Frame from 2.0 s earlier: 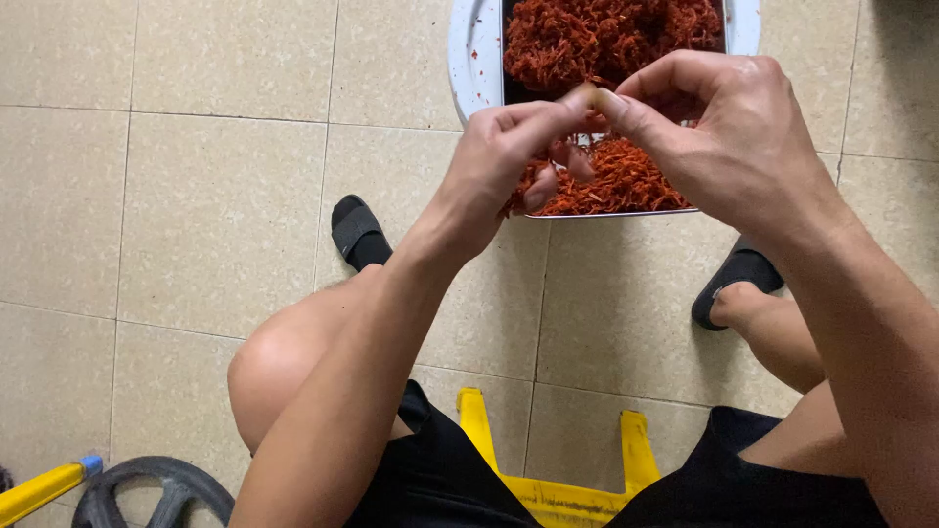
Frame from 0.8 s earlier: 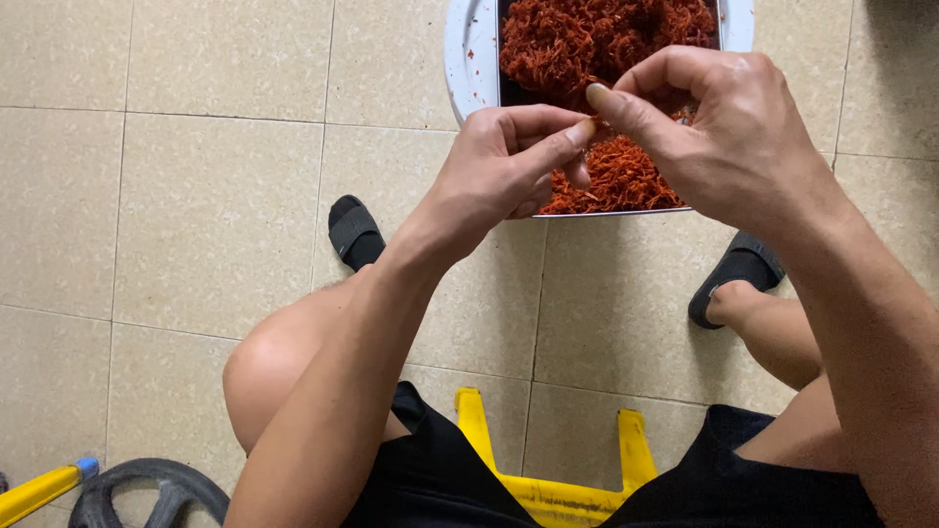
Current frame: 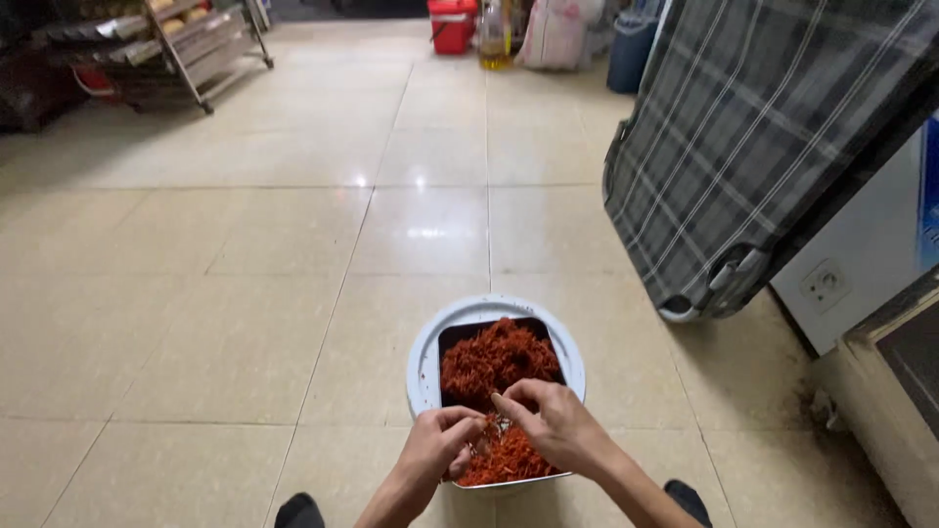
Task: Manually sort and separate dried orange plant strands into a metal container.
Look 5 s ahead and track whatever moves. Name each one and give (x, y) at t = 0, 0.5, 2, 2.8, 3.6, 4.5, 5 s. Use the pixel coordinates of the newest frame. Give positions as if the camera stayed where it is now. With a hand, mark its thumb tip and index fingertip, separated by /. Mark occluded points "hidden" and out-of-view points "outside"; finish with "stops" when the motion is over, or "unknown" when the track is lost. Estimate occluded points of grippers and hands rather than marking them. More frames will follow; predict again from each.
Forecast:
small clump of dried orange strands: (489, 419) (504, 363) (567, 136) (569, 130) (564, 129) (552, 118) (560, 118)
left hand: (477, 419)/(486, 425) (485, 362)/(498, 370) (548, 131)/(567, 143) (566, 136)/(580, 131) (559, 131)/(568, 124) (538, 125)/(548, 119) (538, 127)/(545, 119)
right hand: (499, 402)/(504, 415) (524, 329)/(525, 328) (583, 128)/(591, 126) (575, 118)/(579, 129) (566, 117)/(570, 122) (562, 116)/(566, 101) (579, 105)/(574, 121)

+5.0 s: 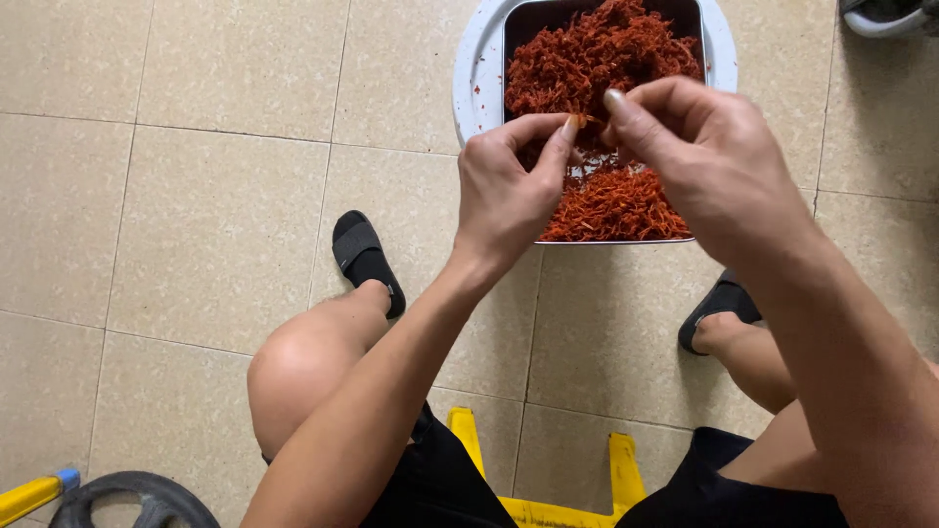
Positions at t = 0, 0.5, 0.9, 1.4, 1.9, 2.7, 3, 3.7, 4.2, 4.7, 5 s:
small clump of dried orange strands: (590, 125) (531, 178) (534, 182) (602, 134) (603, 132) (595, 125) (598, 128) (594, 128) (593, 122) (527, 185) (535, 185)
left hand: (565, 132)/(572, 122) (526, 118)/(581, 135) (533, 103)/(586, 119) (582, 155)/(589, 141) (589, 149)/(599, 137) (564, 124)/(574, 113) (574, 140)/(586, 110) (573, 136)/(586, 125) (574, 128)/(593, 140) (527, 97)/(590, 136) (540, 98)/(588, 111)
right hand: (614, 113)/(605, 128) (596, 129)/(601, 128) (564, 176)/(564, 150) (615, 122)/(617, 133) (613, 118)/(605, 132) (622, 111)/(614, 125) (620, 114)/(605, 125) (620, 124)/(607, 102) (630, 116)/(625, 114) (610, 152)/(605, 125) (587, 166)/(591, 154)

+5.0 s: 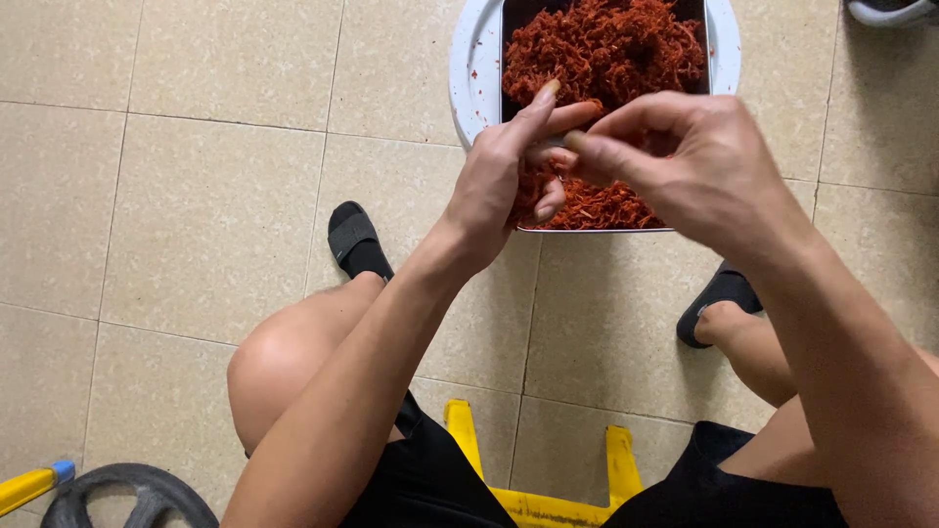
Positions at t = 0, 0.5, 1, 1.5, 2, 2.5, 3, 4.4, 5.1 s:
small clump of dried orange strands: (534, 182) (602, 136) (590, 144) (525, 193) (523, 202) (520, 203) (589, 139) (593, 129) (587, 157)
left hand: (539, 93)/(587, 106) (577, 148)/(593, 139) (569, 143)/(587, 143) (549, 114)/(598, 148) (534, 90)/(591, 143) (521, 85)/(589, 111) (574, 145)/(596, 132) (579, 144)/(593, 131) (581, 168)/(554, 186)
right hand: (587, 162)/(591, 150) (621, 104)/(627, 114) (620, 110)/(624, 131) (609, 124)/(616, 121) (598, 162)/(603, 130) (571, 183)/(567, 157) (606, 122)/(612, 122) (607, 125)/(601, 136) (612, 161)/(620, 150)

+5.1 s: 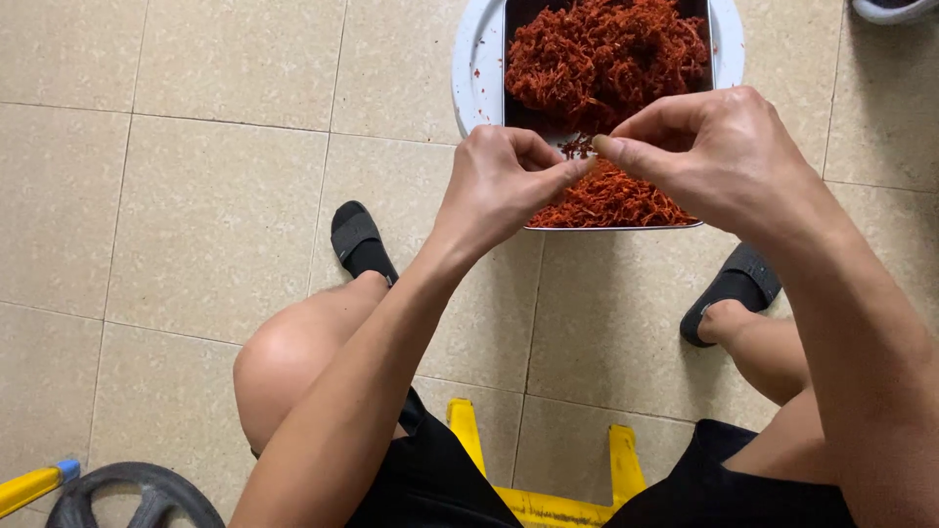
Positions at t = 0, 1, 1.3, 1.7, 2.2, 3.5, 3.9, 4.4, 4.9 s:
small clump of dried orange strands: (590, 153) (554, 161) (563, 156) (555, 157) (585, 109) (599, 116) (596, 119) (593, 111) (595, 129)
left hand: (583, 164)/(556, 182) (554, 93)/(589, 143) (557, 87)/(585, 153) (544, 77)/(586, 144) (560, 94)/(596, 102) (579, 122)/(588, 114) (585, 129)/(593, 116) (568, 118)/(577, 109) (583, 136)/(595, 128)
right hand: (614, 157)/(623, 145) (586, 141)/(592, 132) (582, 135)/(587, 128) (577, 146)/(578, 124) (615, 94)/(612, 92) (631, 85)/(631, 101) (611, 105)/(614, 114) (618, 117)/(619, 108) (606, 115)/(607, 129)

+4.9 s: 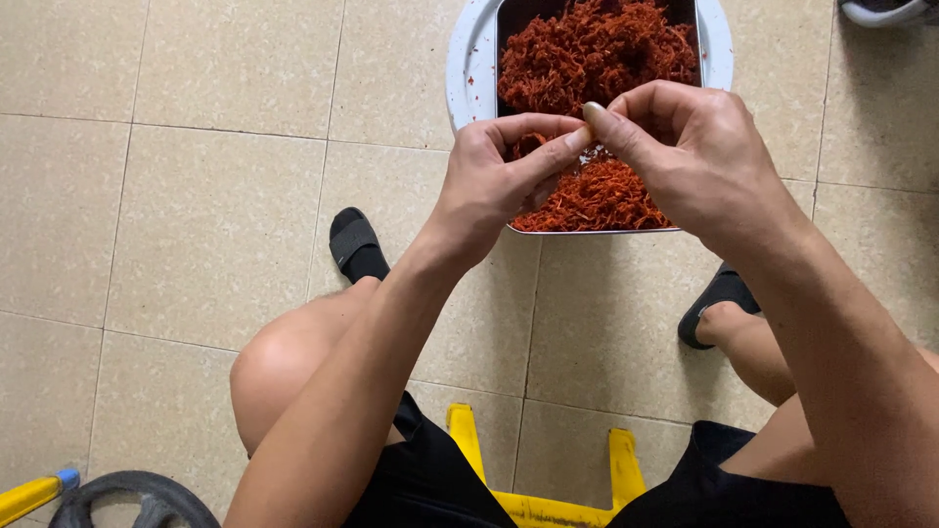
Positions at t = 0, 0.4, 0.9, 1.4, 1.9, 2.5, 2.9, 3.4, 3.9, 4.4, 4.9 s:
small clump of dried orange strands: (587, 133) (580, 135) (569, 144) (531, 153) (538, 173) (516, 154) (519, 161) (553, 351) (542, 353) (568, 142) (568, 144)
left hand: (574, 140)/(586, 133) (574, 134)/(580, 124) (557, 138)/(557, 137) (579, 147)/(571, 149) (584, 180)/(580, 169) (560, 140)/(555, 147) (509, 94)/(554, 135) (537, 296)/(590, 317) (530, 310)/(561, 342) (588, 115)/(580, 156) (577, 76)/(607, 109)
right hand: (597, 120)/(598, 133) (589, 125)/(595, 138) (614, 150)/(628, 137) (634, 140)/(639, 131) (669, 147)/(659, 132) (586, 175)/(558, 168) (571, 179)/(552, 187) (564, 337)/(564, 317) (550, 339)/(547, 312) (608, 135)/(600, 144) (701, 57)/(675, 90)

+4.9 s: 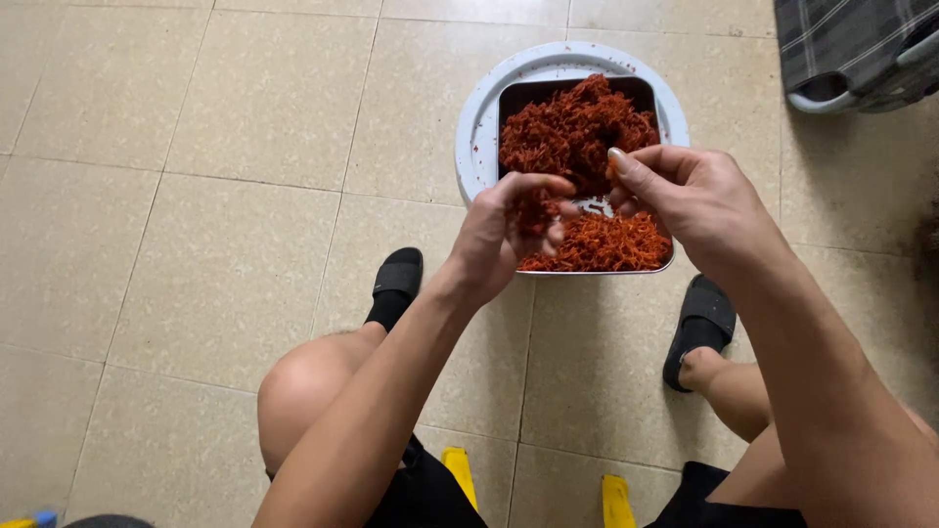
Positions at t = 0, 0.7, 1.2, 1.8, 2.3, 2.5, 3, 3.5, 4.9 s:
small clump of dried orange strands: (536, 211) (582, 181) (576, 176) (570, 184) (571, 188) (564, 179) (565, 190) (529, 219) (598, 173)
left hand: (540, 168)/(562, 189) (571, 184)/(579, 175) (560, 181)/(568, 173) (569, 188)/(574, 174) (567, 192)/(572, 179) (550, 177)/(557, 171) (562, 190)/(570, 190) (508, 148)/(567, 167) (575, 199)/(581, 207)
right hand: (620, 160)/(609, 179) (593, 170)/(589, 191) (596, 162)/(593, 172) (580, 178)/(584, 184) (574, 170)/(580, 176) (584, 172)/(585, 183) (573, 183)/(580, 182) (576, 195)/(577, 192) (619, 134)/(611, 141)

